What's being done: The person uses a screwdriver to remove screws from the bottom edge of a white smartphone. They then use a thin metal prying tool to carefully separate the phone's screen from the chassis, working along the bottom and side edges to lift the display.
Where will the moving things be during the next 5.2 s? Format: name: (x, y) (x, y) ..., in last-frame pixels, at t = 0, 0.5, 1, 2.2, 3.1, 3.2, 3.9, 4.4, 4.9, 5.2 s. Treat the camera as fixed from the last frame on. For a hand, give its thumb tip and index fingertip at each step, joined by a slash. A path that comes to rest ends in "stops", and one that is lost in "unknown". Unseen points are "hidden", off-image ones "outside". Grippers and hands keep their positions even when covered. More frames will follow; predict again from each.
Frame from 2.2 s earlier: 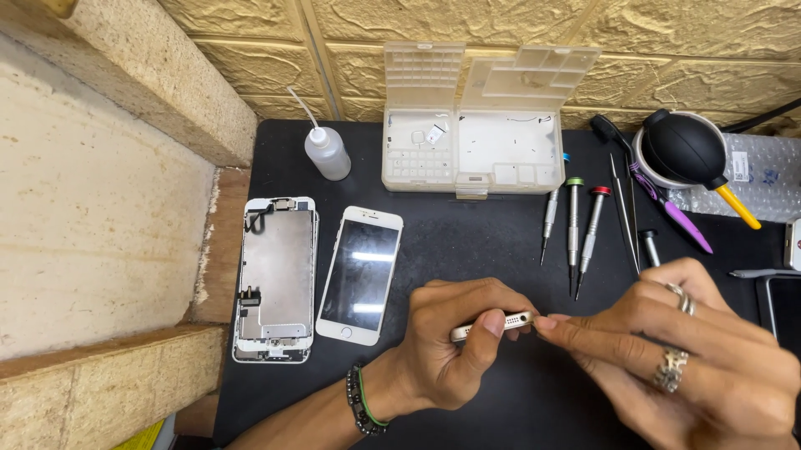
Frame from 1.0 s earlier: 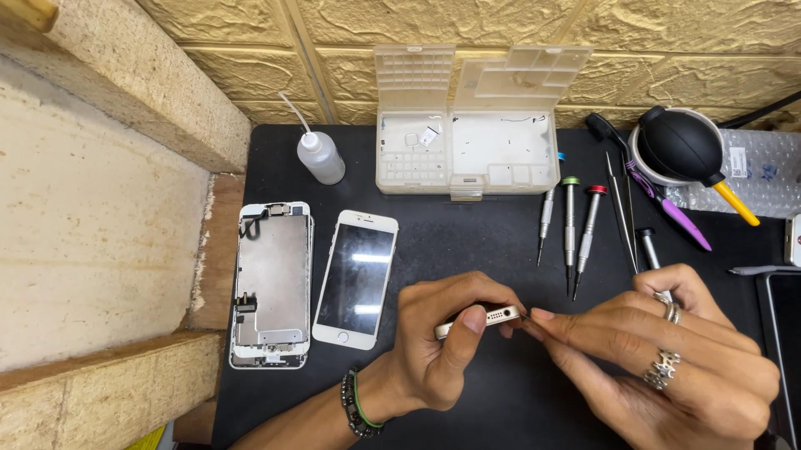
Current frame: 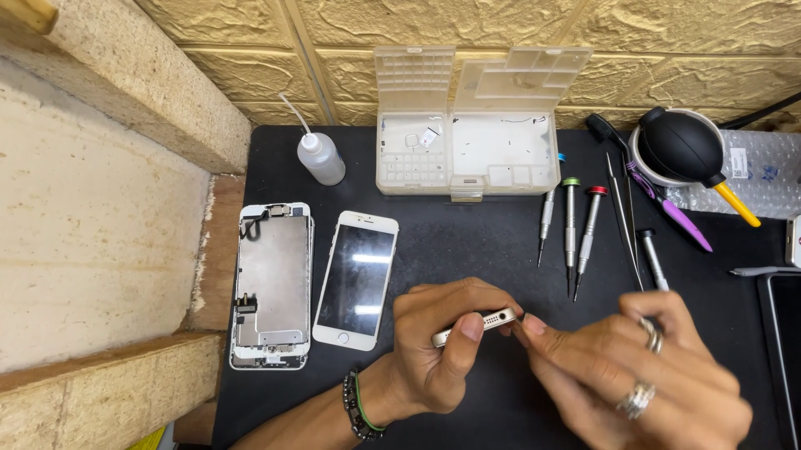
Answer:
thin flat metal prying tool: (522, 324) (543, 320) (565, 316) (532, 311) (536, 322) (537, 322) (529, 327) (554, 341) (530, 337) (535, 330)
left hand: (476, 315)/(517, 320) (476, 305)/(518, 314) (476, 316)/(516, 308) (479, 310)/(520, 307) (485, 323)/(526, 318) (487, 324)/(527, 321) (488, 317)/(524, 317) (495, 326)/(527, 321) (497, 329)/(529, 326) (505, 328)/(528, 324)
right hand: (523, 319)/(535, 341) (538, 324)/(537, 308) (565, 327)/(547, 300) (526, 308)/(545, 307) (550, 340)/(543, 311) (556, 335)/(547, 309) (538, 320)/(541, 320) (577, 357)/(535, 327) (574, 347)/(533, 322) (566, 341)/(534, 315)

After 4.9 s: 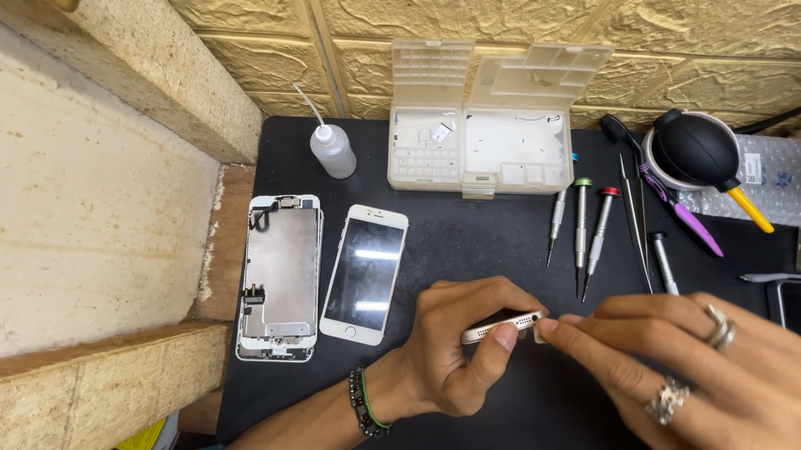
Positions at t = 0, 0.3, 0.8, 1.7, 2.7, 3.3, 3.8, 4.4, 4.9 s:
left hand: (511, 326)/(541, 325) (519, 326)/(540, 323) (516, 315)/(534, 319) (513, 319)/(536, 321) (518, 311)/(532, 322) stops
right hand: (588, 347)/(546, 320) (580, 340)/(548, 313) (564, 325)/(545, 305) (575, 329)/(552, 319) (539, 332)/(561, 331) (535, 327)/(561, 334) (531, 329)/(557, 337) (541, 322)/(550, 333) (553, 344)/(554, 323)

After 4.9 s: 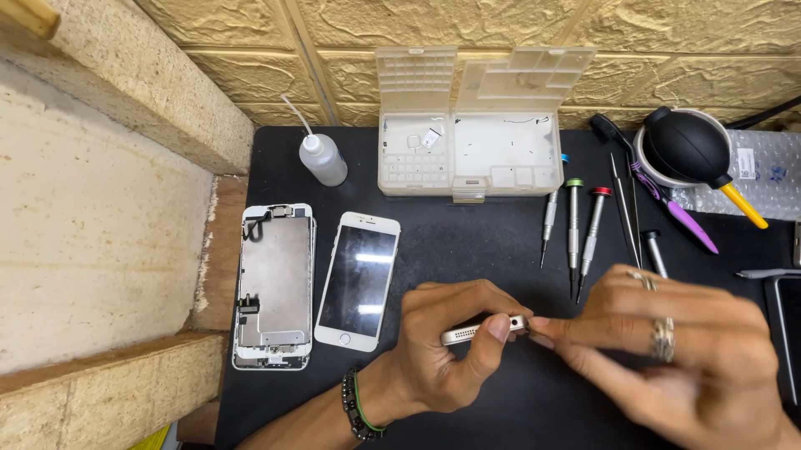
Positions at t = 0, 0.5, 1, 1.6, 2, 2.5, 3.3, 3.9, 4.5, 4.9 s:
white and gold smartphone: (482, 329) (485, 315) (484, 311) (482, 308) (482, 314) (492, 326) (502, 334) (496, 318) (475, 318) (464, 315)
thin flat metal prying tool: (538, 325) (543, 315) (570, 302) (563, 326) (536, 315) (548, 339) (551, 333) (553, 327) (565, 305) (519, 320)
left hand: (505, 316)/(527, 324) (484, 320)/(527, 314) (476, 314)/(524, 310) (480, 310)/(524, 306) (482, 317)/(525, 311) (492, 336)/(529, 314) (506, 341)/(539, 323) (474, 318)/(528, 322) (467, 279)/(518, 296) (499, 268)/(490, 282)
right hand: (543, 346)/(543, 325) (551, 326)/(550, 311) (558, 320)/(555, 285) (584, 304)/(544, 288) (576, 300)/(542, 297) (583, 343)/(545, 329) (570, 348)/(543, 325) (555, 323)/(553, 313) (549, 303)/(559, 299) (510, 331)/(520, 320)

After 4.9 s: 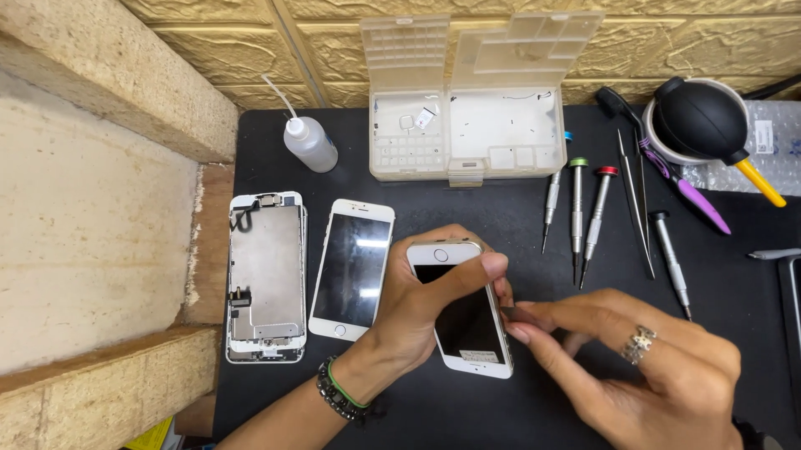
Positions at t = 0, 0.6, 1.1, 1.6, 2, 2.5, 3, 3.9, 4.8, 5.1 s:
white and gold smartphone: (462, 311) (463, 308) (456, 307) (451, 299) (453, 298) (447, 295) (450, 296) (439, 289) (443, 295) (439, 295)
thin flat metal prying tool: (521, 316) (514, 321) (515, 324) (516, 327) (518, 328) (522, 331) (522, 327) (529, 331) (520, 332) (516, 331)
left hand: (499, 261)/(490, 275) (508, 272)/(499, 286) (513, 294)/(501, 300) (507, 271)/(496, 288) (503, 268)/(494, 286) (476, 246)/(475, 265) (476, 251)/(472, 267) (447, 233)/(450, 261) (463, 249)/(464, 271) (487, 267)/(479, 284)
right hand: (510, 328)/(522, 317) (505, 328)/(525, 324) (515, 339)/(526, 328) (510, 344)/(527, 331) (513, 344)/(520, 326) (514, 345)/(519, 328) (517, 346)/(514, 329) (525, 337)/(533, 335) (518, 341)/(522, 328) (516, 334)/(519, 330)

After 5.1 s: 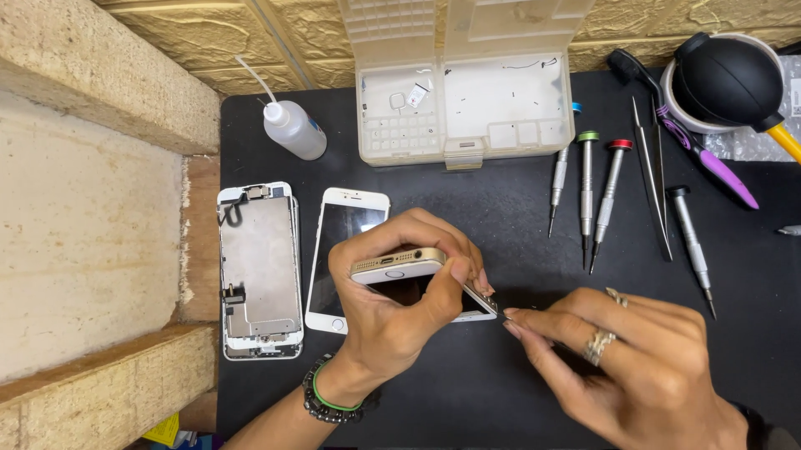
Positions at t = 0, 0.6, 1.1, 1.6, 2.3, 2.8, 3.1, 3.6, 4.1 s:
white and gold smartphone: (422, 285) (414, 281) (421, 284) (422, 279) (426, 258) (435, 254) (445, 261) (447, 264) (519, 241)
thin flat metal prying tool: (511, 318) (527, 318) (508, 318) (512, 313) (536, 335) (561, 286) (568, 297) (565, 315) (655, 268)
left hand: (472, 253)/(465, 271) (456, 244)/(455, 263) (463, 250)/(461, 269) (435, 225)/(441, 251) (395, 175)/(421, 205) (383, 181)/(399, 182) (388, 182)/(415, 194) (390, 185)/(417, 192) (495, 260)/(460, 220)
right hand: (511, 320)/(513, 316) (520, 319)/(530, 317) (512, 317)/(514, 311) (507, 329)/(512, 311) (511, 317)/(504, 310) (563, 293)/(560, 279) (506, 332)/(523, 275) (506, 343)/(505, 300) (602, 267)/(612, 244)

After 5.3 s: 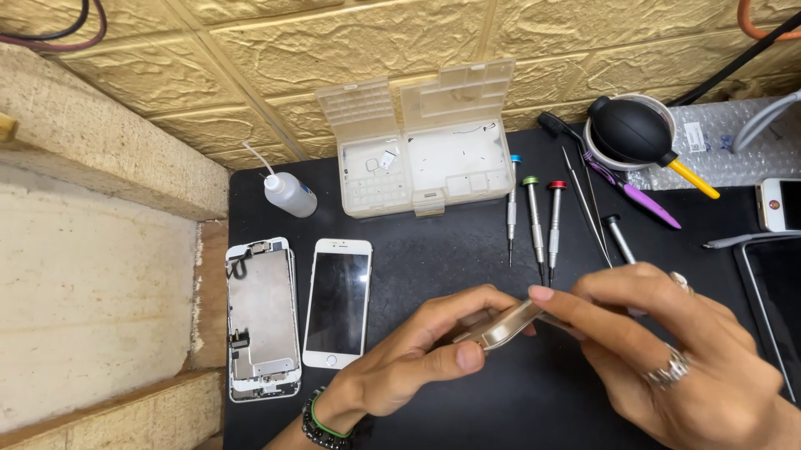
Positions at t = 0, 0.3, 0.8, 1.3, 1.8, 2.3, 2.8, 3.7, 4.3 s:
white and gold smartphone: (496, 328) (493, 335) (491, 330) (482, 334) (479, 334) (479, 332) (489, 327) (459, 337) (460, 334)
thin flat metal prying tool: (561, 325) (552, 340) (544, 337) (547, 344) (551, 335) (552, 320) (552, 318) (531, 326) (521, 338)
left hand: (479, 351)/(534, 324) (473, 364)/(536, 329) (472, 363)/(530, 325) (472, 371)/(527, 328) (469, 370)/(527, 325) (471, 366)/(524, 326) (451, 352)/(530, 325) (435, 306)/(508, 348) (436, 312)/(505, 345)
right hand: (578, 316)/(548, 292) (559, 331)/(545, 332) (558, 323)/(537, 319) (598, 380)/(551, 327) (578, 327)/(554, 312) (590, 321)/(554, 299) (560, 303)/(549, 300) (524, 314)/(535, 323) (512, 323)/(525, 334)

